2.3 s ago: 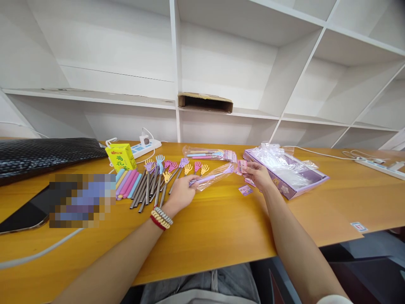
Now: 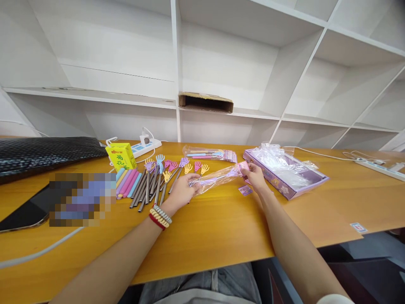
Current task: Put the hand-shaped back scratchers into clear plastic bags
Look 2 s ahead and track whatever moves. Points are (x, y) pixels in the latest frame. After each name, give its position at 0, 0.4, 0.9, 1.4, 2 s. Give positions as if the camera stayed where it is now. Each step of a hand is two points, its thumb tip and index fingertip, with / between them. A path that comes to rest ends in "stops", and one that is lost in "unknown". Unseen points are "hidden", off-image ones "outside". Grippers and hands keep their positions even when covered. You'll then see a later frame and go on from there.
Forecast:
purple back scratcher in a clear bag: (216, 177) (213, 173) (217, 173) (208, 167) (210, 153)
pink paper label: (243, 169) (241, 167) (241, 167) (235, 168) (231, 155)
left hand: (201, 184)/(200, 178) (196, 176)/(188, 172) (195, 175)/(188, 175) (186, 166)/(176, 160) (191, 147)/(188, 149)
right hand: (241, 169)/(243, 169) (240, 168)/(241, 167) (240, 169)/(240, 168) (234, 170)/(234, 167) (232, 156)/(235, 149)

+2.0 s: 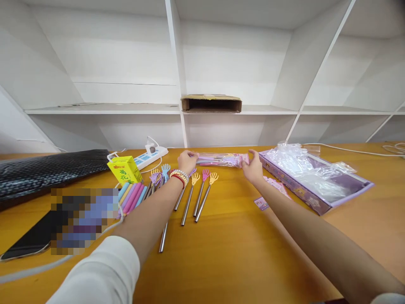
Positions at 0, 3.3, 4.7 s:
left hand: (198, 154)/(195, 156) (163, 275)/(162, 272) (195, 209)/(194, 210)
right hand: (244, 162)/(248, 153) (269, 223)/(268, 229) (242, 190)/(240, 191)

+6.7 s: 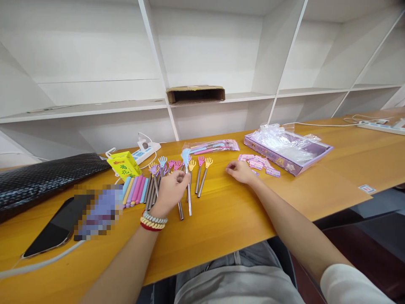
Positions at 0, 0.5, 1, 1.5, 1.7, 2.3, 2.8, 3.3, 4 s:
blue hand-shaped back scratcher: (188, 178) (207, 194) (218, 171) (219, 169) (223, 173) (226, 172) (232, 163) stops
left hand: (190, 175)/(188, 181) (211, 187)/(209, 198) (206, 186)/(206, 185) (205, 185)/(204, 189) (208, 188)/(208, 189) (210, 192)/(212, 186) (203, 189)/(205, 184) (199, 189)/(202, 185) (195, 186)/(196, 188)
right hand: (228, 170)/(227, 171) (219, 179)/(217, 171) (229, 160)/(232, 162) (221, 173)/(219, 173) (218, 180)/(214, 178) (219, 175)/(213, 182) (225, 160)/(226, 172) (223, 162)/(224, 173) (222, 164)/(226, 174)

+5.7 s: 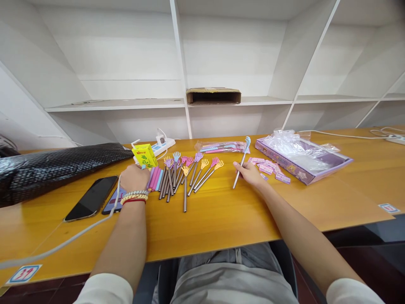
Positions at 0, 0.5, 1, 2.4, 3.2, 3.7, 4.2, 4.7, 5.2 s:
blue hand-shaped back scratcher: (242, 163) (241, 162) (247, 160) (239, 168) (232, 166) (229, 168) (229, 169) (228, 171) (228, 174)
light blue handle grip: hidden (156, 160) (214, 180) (213, 181) (206, 177) (202, 174) (203, 175) (203, 177) (208, 180)
left hand: (147, 169)/(143, 168) (159, 162)/(154, 160) (216, 182)/(216, 177) (217, 183)/(220, 180) (204, 180)/(208, 176) (202, 176)/(203, 172) (204, 179)/(204, 173) (205, 179)/(206, 176) (211, 183)/(212, 179)
right hand: (234, 164)/(238, 173) (234, 164)/(238, 173) (241, 157)/(238, 166) (234, 169)/(230, 172) (260, 149)/(253, 154) (258, 159)/(251, 158) (252, 157)/(250, 161) (249, 161)/(248, 162) (244, 165)/(243, 164)

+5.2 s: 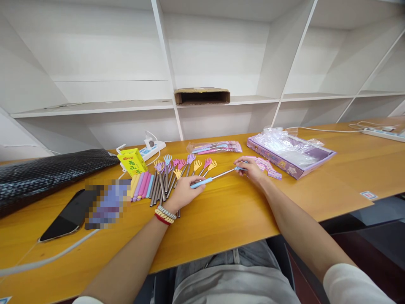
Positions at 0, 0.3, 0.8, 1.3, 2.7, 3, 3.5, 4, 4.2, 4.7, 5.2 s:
blue hand-shaped back scratcher: (221, 175) (222, 175) (221, 177) (221, 176) (216, 180) (214, 184) (217, 185) (214, 165) (208, 148) (200, 159) (206, 165)
light blue handle grip: (201, 183) (202, 184) (202, 184) (204, 184) (200, 184) (199, 188) (202, 189) (203, 175) (203, 164) (207, 175) (210, 180)
left hand: (205, 185)/(206, 181) (206, 185)/(206, 183) (207, 185)/(205, 186) (211, 185)/(207, 190) (205, 187)/(201, 191) (205, 190)/(200, 195) (206, 191)/(203, 196) (204, 180)/(203, 183) (207, 168)/(207, 174) (211, 174)/(209, 169) (216, 178)/(210, 173)
right hand: (237, 165)/(236, 164) (235, 170)/(235, 169) (231, 173)/(232, 172) (227, 175)/(228, 173) (228, 176)/(220, 178) (222, 185)/(217, 185) (224, 185)/(218, 185) (236, 158)/(236, 165) (242, 159)/(242, 164) (251, 164)/(250, 162) (251, 166)/(256, 162)

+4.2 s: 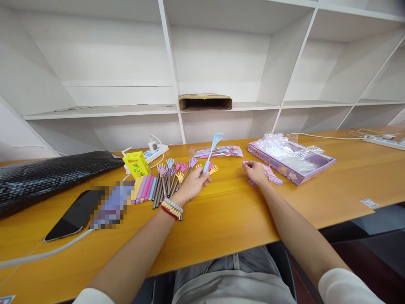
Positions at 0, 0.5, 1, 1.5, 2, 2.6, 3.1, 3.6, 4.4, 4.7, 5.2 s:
blue hand-shaped back scratcher: (211, 153) (203, 163) (209, 169) (210, 171) (210, 171) (210, 170) (211, 172) (212, 174) (218, 171) stops
light blue handle grip: (206, 168) (209, 179) (212, 184) (213, 187) (212, 187) (212, 186) (213, 188) (213, 190) (213, 181) stops
pink paper label: hidden (248, 164) (254, 168) (251, 168) (249, 168) (247, 168) (245, 169) stops
left hand: (210, 172)/(209, 178) (213, 178)/(212, 173) (218, 182)/(213, 178) (219, 184)/(213, 179) (219, 185)/(213, 179) (218, 184)/(213, 179) (218, 182)/(213, 179) (216, 183)/(213, 180) (213, 184)/(213, 180) stops
right hand: (244, 164)/(244, 169) (252, 169)/(252, 167) (252, 171)/(257, 167) (249, 172)/(254, 167) (251, 168)/(249, 164) (248, 164)/(247, 163) (247, 165)/(245, 164) (247, 165)/(246, 164) (295, 163)/(303, 165) unknown

